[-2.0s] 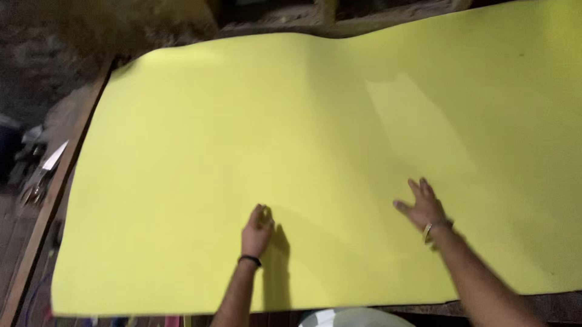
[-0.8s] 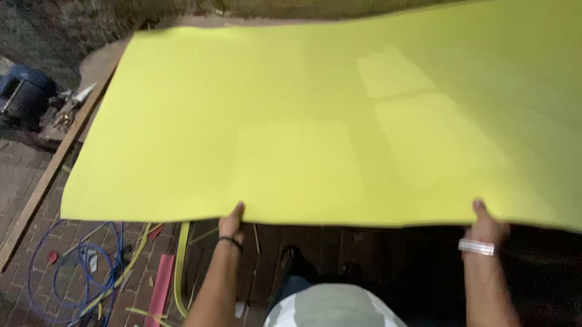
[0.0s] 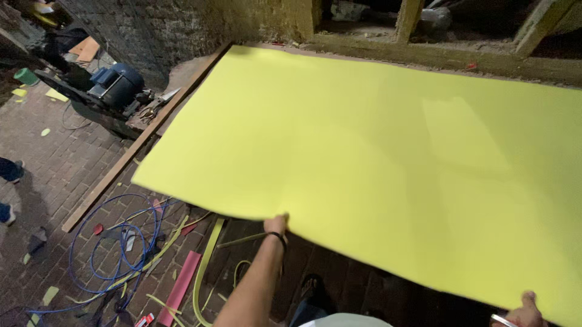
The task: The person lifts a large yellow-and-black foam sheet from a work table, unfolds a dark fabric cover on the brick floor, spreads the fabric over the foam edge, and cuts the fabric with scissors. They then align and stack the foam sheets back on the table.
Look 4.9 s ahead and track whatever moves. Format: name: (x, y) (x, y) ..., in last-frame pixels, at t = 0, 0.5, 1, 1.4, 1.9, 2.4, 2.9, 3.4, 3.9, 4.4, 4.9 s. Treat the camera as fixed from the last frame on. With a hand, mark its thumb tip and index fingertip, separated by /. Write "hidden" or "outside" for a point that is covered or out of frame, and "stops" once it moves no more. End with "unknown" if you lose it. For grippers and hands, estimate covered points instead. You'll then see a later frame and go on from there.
large yellow foam sheet: (382, 154) (378, 154) (395, 159) (404, 149) stops
left hand: (287, 210)/(283, 210) (294, 214)/(288, 210) (268, 232)/(238, 226) (315, 231)/(314, 207) (339, 245)/(358, 217) (363, 276)/(384, 267) (326, 304)/(333, 295) outside outside outside outside
right hand: (520, 273)/(504, 268) (534, 288)/(551, 282) (493, 294)/(506, 293) (497, 303)/(499, 299) outside outside outside outside outside outside outside

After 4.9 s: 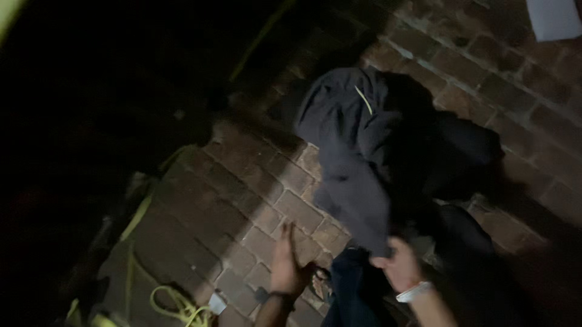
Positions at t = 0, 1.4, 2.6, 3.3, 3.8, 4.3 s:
dark grey fabric: (377, 159) (352, 285) (505, 113) (392, 198) (383, 184) (345, 250)
left hand: (316, 264)/(292, 220) outside (238, 222)/(237, 206) (260, 267)/(254, 259) (298, 252)/(293, 245) (394, 273)/(375, 236)
right hand: (391, 235)/(380, 232) (357, 176)/(350, 184) unknown

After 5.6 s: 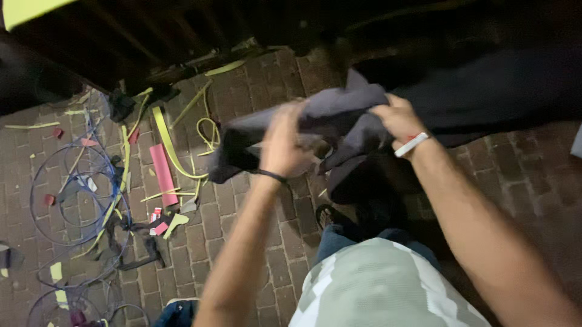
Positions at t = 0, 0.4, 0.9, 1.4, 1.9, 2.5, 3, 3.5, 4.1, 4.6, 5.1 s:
dark grey fabric: (368, 118) (368, 123) (357, 113) (371, 125) (359, 133) (349, 145) (364, 171) (378, 136) (329, 144) (292, 127) (350, 154)
left hand: (297, 132)/(289, 96) (304, 99)/(301, 88) (266, 95)/(261, 84) (283, 140)/(288, 131) (250, 109)/(249, 107) (269, 156)/(271, 140) (359, 151)/(365, 147) (319, 164)/(321, 160) (96, 61)/(91, 59) (70, 97)/(65, 88) (328, 158)/(333, 154)
right hand: (373, 112)/(366, 103) (338, 143)/(353, 130) (354, 146)/(348, 137) (386, 141)/(379, 145) (387, 151)/(397, 168) (484, 236)/(478, 247) (491, 314)/(524, 325) (334, 177)/(339, 172) (383, 266)/(413, 247) (321, 144)/(333, 140) (349, 173)/(350, 177)

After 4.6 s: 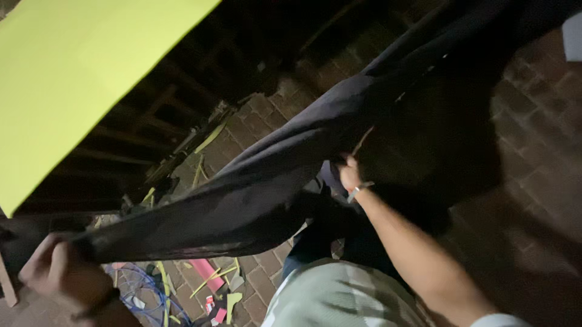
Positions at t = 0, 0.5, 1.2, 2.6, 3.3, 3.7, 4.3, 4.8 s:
dark grey fabric: (296, 163) (360, 159) (355, 133) (352, 173) (348, 157) (342, 162) (369, 147) (324, 151)
left hand: (91, 243)/(83, 238) (341, 171)/(343, 165) (263, 169)/(259, 169) (323, 196)/(323, 197) (266, 191)/(256, 208) (172, 206)/(183, 209) (314, 162)/(310, 160) (294, 173)/(290, 163)
right hand: (328, 161)/(336, 152) (368, 178)/(370, 181) (370, 152)/(388, 154) (385, 185)/(379, 178) (342, 203)/(354, 181) (395, 162)/(389, 158) (394, 157)/(385, 125) (352, 93)/(334, 90)

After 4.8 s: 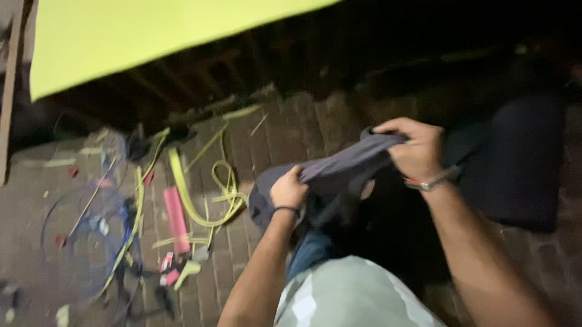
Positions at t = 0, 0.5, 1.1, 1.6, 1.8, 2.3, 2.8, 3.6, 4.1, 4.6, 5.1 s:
dark grey fabric: (341, 177) (397, 164) (329, 154) (360, 117) (339, 130) (326, 137) (328, 122) (314, 166) (303, 161) (303, 149) (286, 177)
left hand: (302, 181)/(302, 170) (260, 163)/(262, 155) (322, 160)/(321, 144) (264, 168)/(264, 169) (312, 129)/(311, 130) (295, 183)/(288, 167) (227, 215)/(223, 210) (300, 161)/(299, 153) (267, 207)/(263, 198) (230, 210)/(234, 205) (352, 180)/(356, 180)
right hand: (396, 140)/(382, 129) (550, 127)/(568, 99) (355, 136)/(340, 130) (418, 57)/(409, 38) (361, 129)/(331, 86) (338, 88)/(327, 84) (400, 7)/(390, 0) (333, 152)/(310, 129) (317, 115)/(298, 114) (349, 113)/(338, 106) (289, 149)/(284, 153)

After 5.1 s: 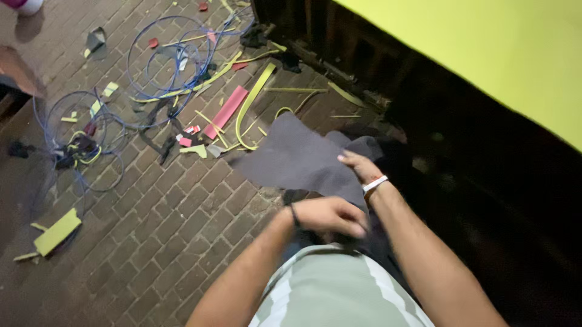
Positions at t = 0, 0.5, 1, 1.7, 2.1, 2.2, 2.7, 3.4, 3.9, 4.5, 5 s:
dark grey fabric: (318, 168) (327, 177) (333, 169) (348, 139) (342, 93) (334, 86) (307, 110) (317, 110) (306, 116) (328, 124) (317, 112)
left hand: (357, 227)/(358, 229) (309, 147)/(330, 147) (310, 157)/(320, 145) (299, 125)/(289, 119) (283, 29)/(277, 28) (273, 16)/(265, 15) outside (257, 28)/(253, 15) (353, 117)/(355, 85) (326, 85)/(328, 57) (313, 85)/(316, 57)
right hand: (343, 154)/(337, 152) (324, 226)/(315, 219) (349, 155)/(347, 129) (422, 92)/(423, 90) (404, 80)/(406, 75) (386, 107)/(389, 101) (410, 190)/(410, 195) (398, 133)/(410, 140) (358, 160)/(366, 170) (451, 186)/(450, 188) (431, 179)/(427, 182)

